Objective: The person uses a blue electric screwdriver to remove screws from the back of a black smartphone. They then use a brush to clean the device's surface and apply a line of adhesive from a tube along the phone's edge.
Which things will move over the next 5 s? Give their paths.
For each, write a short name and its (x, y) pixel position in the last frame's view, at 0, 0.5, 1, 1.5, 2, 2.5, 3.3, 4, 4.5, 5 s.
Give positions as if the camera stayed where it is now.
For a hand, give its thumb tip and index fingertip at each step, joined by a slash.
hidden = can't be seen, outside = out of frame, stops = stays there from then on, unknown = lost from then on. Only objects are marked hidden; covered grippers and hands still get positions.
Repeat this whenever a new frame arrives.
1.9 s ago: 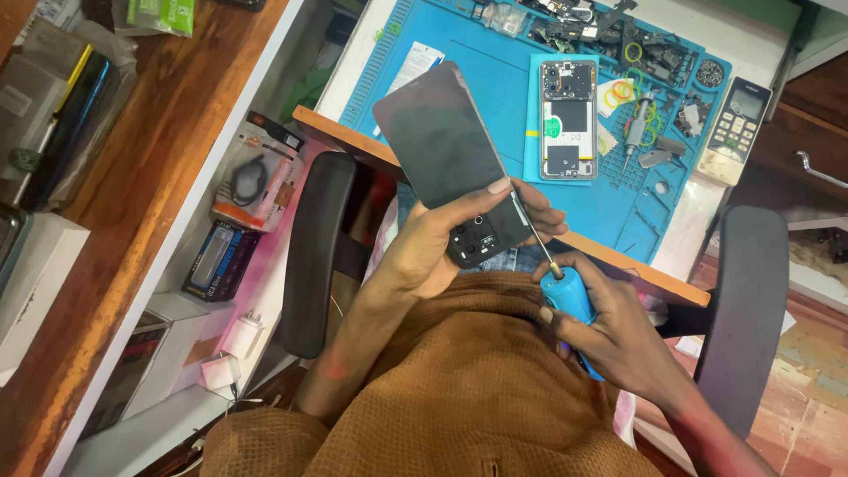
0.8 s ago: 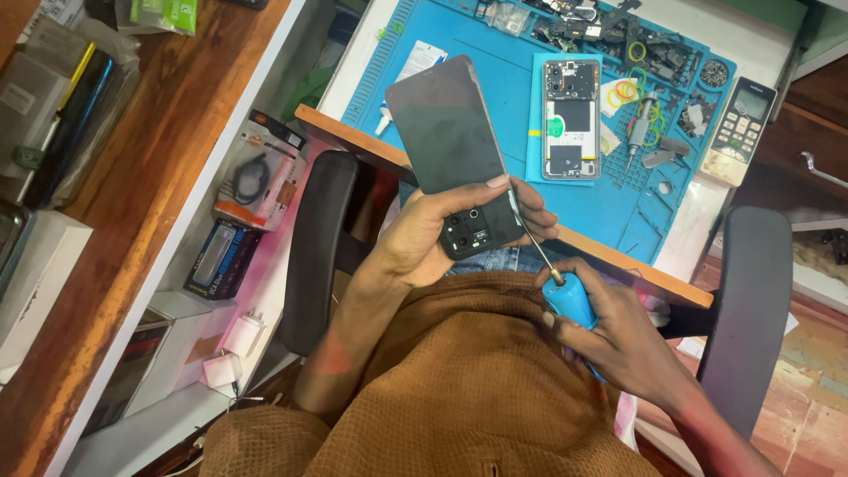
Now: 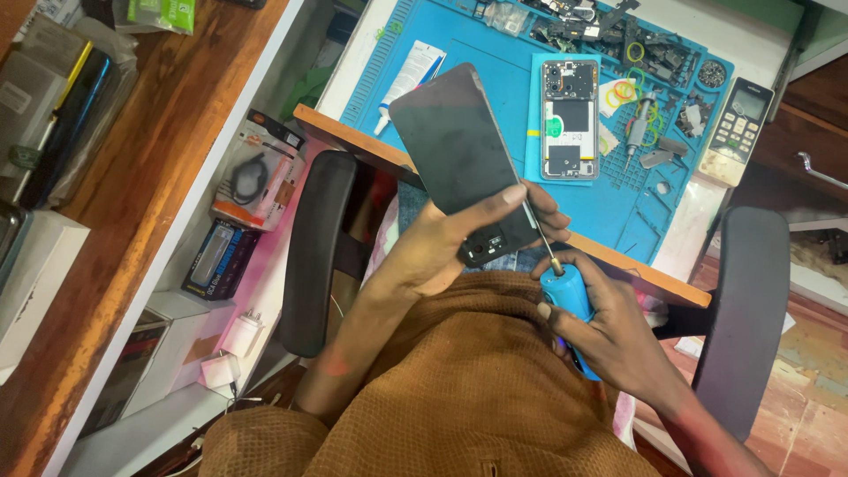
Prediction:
black phone back cover: (464, 164) (473, 175) (472, 177) (458, 173) (446, 173) (456, 176) (452, 208) (451, 227) (457, 209) (462, 238)
blue electric screwdriver: (571, 310) (575, 304) (586, 310) (585, 311) (585, 312) (583, 310) (550, 303) (541, 311) (540, 309) (534, 315)
left hand: (513, 191)/(541, 201) (537, 218)/(551, 205) (532, 225)/(548, 205) (524, 216)/(533, 192) (523, 212)/(531, 186) (535, 229)/(543, 194) (533, 216)/(539, 137) (530, 219)/(539, 165) (527, 211)/(544, 164) (531, 217)/(516, 205)
right hand: (542, 308)/(537, 278) (545, 300)/(541, 267) (556, 311)/(550, 278) (562, 315)/(550, 284) (559, 316)/(547, 282) (558, 314)/(547, 284) (521, 303)/(522, 267) (514, 306)/(514, 278) stops

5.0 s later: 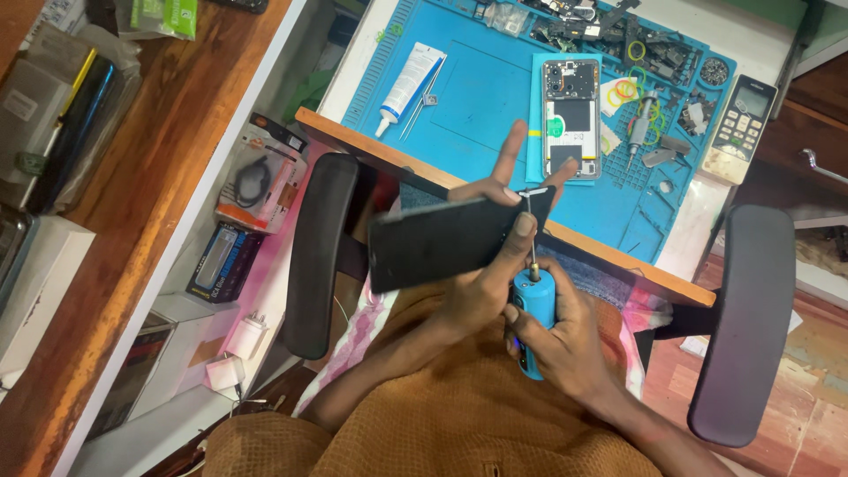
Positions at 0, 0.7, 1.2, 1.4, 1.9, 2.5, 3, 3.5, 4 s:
black phone back cover: (460, 238) (444, 229) (443, 235) (442, 234) (438, 242) (443, 241) (440, 176) (461, 181) (468, 186)
blue electric screwdriver: (534, 314) (554, 305) (548, 308) (555, 308) (547, 309) (559, 307) (579, 295) (560, 303) (558, 300)
left hand: (529, 216)/(514, 205) (525, 215)/(556, 164) (531, 219)/(565, 179) (528, 220)/(560, 184) (527, 221)/(557, 178) (533, 221)/(553, 179) (470, 186)/(489, 140) (468, 170)/(516, 164) (475, 176)/(520, 174)
right hand: (510, 308)/(512, 279) (523, 299)/(527, 271) (528, 310)/(522, 278) (528, 312)/(523, 284) (523, 310)/(518, 284) (533, 305)/(526, 279) (546, 297)/(552, 234) (536, 315)/(530, 241) (536, 302)/(533, 240)

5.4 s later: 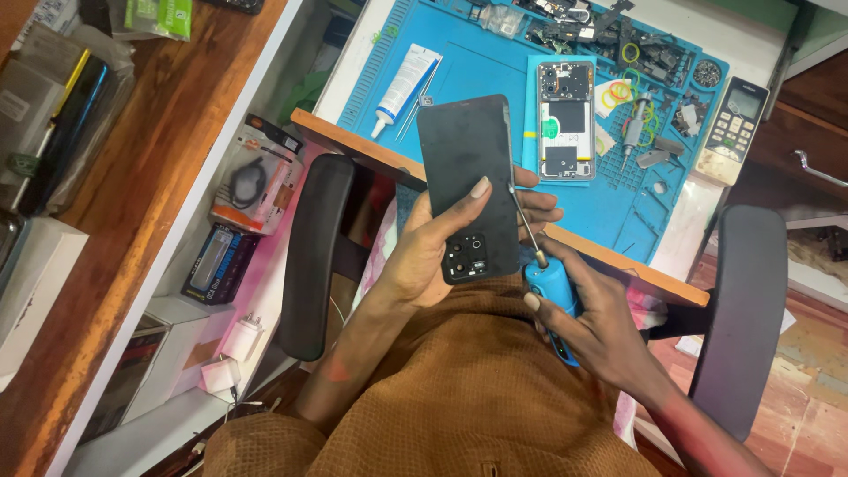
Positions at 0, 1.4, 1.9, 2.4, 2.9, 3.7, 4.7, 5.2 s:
black phone back cover: (472, 189) (477, 192) (477, 195) (478, 197) (486, 201) (493, 201) (501, 206) (509, 214)
blue electric screwdriver: (554, 299) (554, 301) (553, 301) (557, 295) (561, 291) (565, 281) (568, 276) (571, 278)
left hand: (482, 181)/(527, 177) (489, 188)/(532, 181) (523, 215)/(531, 175) (523, 219)/(536, 186) (525, 222)/(538, 186) (531, 224)/(546, 180) (534, 229)/(556, 182) (540, 239)/(561, 189)
right hand: (530, 300)/(531, 246) (529, 298)/(531, 249) (526, 299)/(531, 244) (532, 295)/(534, 243) (534, 288)/(540, 239) (540, 277)/(546, 238) (542, 272)/(550, 235) (543, 269)/(551, 237)

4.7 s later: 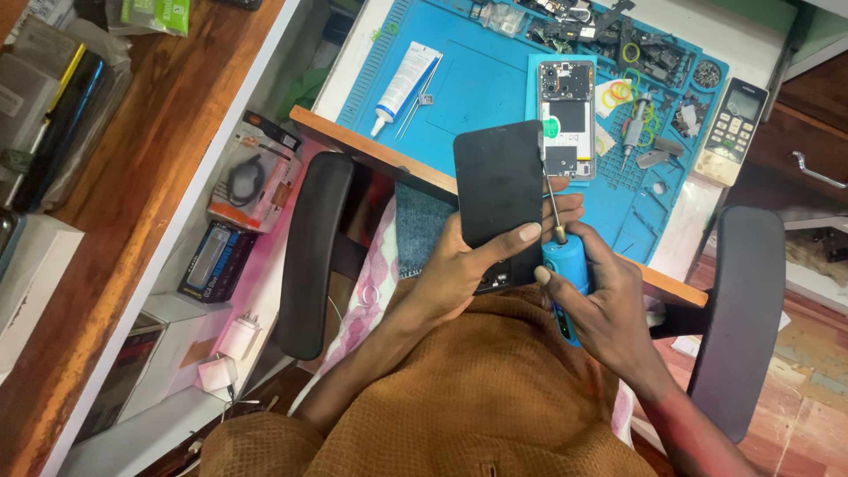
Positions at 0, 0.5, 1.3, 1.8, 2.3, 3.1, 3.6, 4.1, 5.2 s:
black phone back cover: (502, 207) (510, 214) (495, 230) (498, 237) (492, 231) (498, 236) (495, 237) (504, 245) (506, 251)
left hand: (535, 229)/(556, 183) (540, 240)/(561, 190) (509, 213)/(538, 157) (514, 211)/(543, 171) (507, 208)/(532, 167) (515, 212)/(541, 170) (512, 213)/(536, 170) (526, 226)/(553, 182) (528, 224)/(555, 191)
right hand: (541, 272)/(549, 236) (543, 269)/(551, 237) (542, 283)/(553, 230) (545, 288)/(549, 235) (544, 289)/(553, 236) (548, 287)/(556, 237) (545, 290)/(555, 239) (551, 277)/(564, 228) (542, 291)/(557, 243)

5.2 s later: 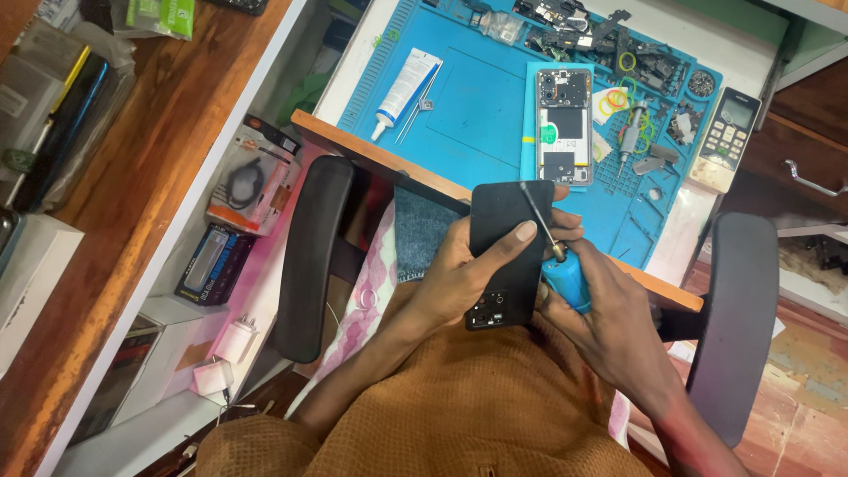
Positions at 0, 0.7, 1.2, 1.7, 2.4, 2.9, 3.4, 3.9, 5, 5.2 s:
black phone back cover: (507, 254) (478, 228) (482, 233) (463, 221) (475, 230) (496, 274) (506, 276) (480, 222) (474, 165) (474, 165)
blue electric screwdriver: (568, 285) (566, 296) (568, 292) (568, 306) (572, 293) (572, 300) (582, 296) (599, 289) (536, 284) (527, 280)
left hand: (530, 227)/(556, 195) (488, 190)/(520, 170) (488, 192)/(526, 178) (462, 173)/(504, 158) (484, 193)/(491, 127) (517, 246)/(566, 208) (533, 238)/(567, 222) (502, 176)/(487, 123) (547, 197)/(577, 208) (532, 200)/(550, 222)
right hand: (543, 294)/(558, 247) (541, 312)/(541, 247) (545, 302)/(544, 242) (542, 326)/(533, 259) (544, 306)/(554, 244) (555, 326)/(554, 256) (562, 315)/(567, 262) (573, 280)/(571, 236) (555, 241)/(536, 221) (538, 230)/(512, 230)

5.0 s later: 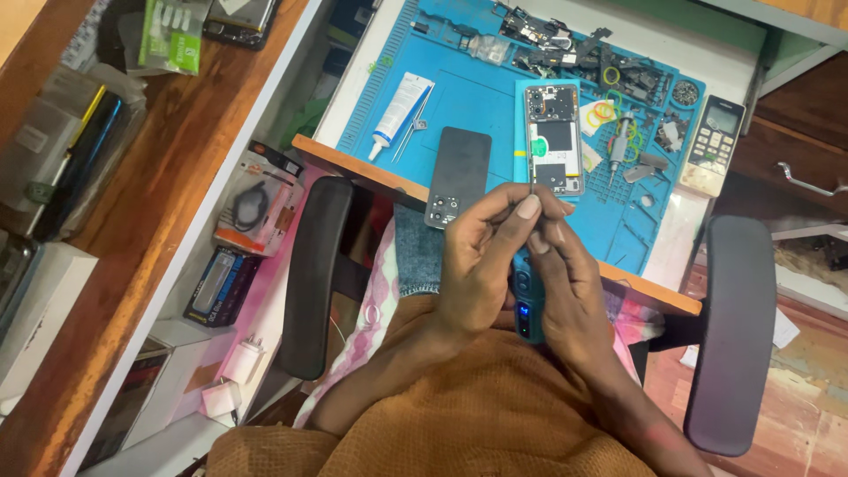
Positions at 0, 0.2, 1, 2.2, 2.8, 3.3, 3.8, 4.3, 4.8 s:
blue electric screwdriver: (529, 289) (519, 285) (513, 295) (527, 328) (519, 335) (532, 330) (525, 318) (527, 312) (518, 323)
left hand: (529, 204)/(560, 213) (515, 207)/(535, 228) (501, 220)/(517, 232) (514, 215)/(545, 223) (520, 222)/(551, 213) (529, 216)/(547, 175) (525, 203)/(543, 170) (527, 232)/(552, 219) (521, 226)/(548, 229)
right hand: (545, 246)/(526, 227) (528, 236)/(504, 237) (509, 263)/(494, 239) (554, 238)/(534, 283) (550, 263)/(528, 271) (547, 249)/(537, 290) (561, 239)/(500, 278) (546, 241)/(520, 276) (545, 244)/(537, 296)

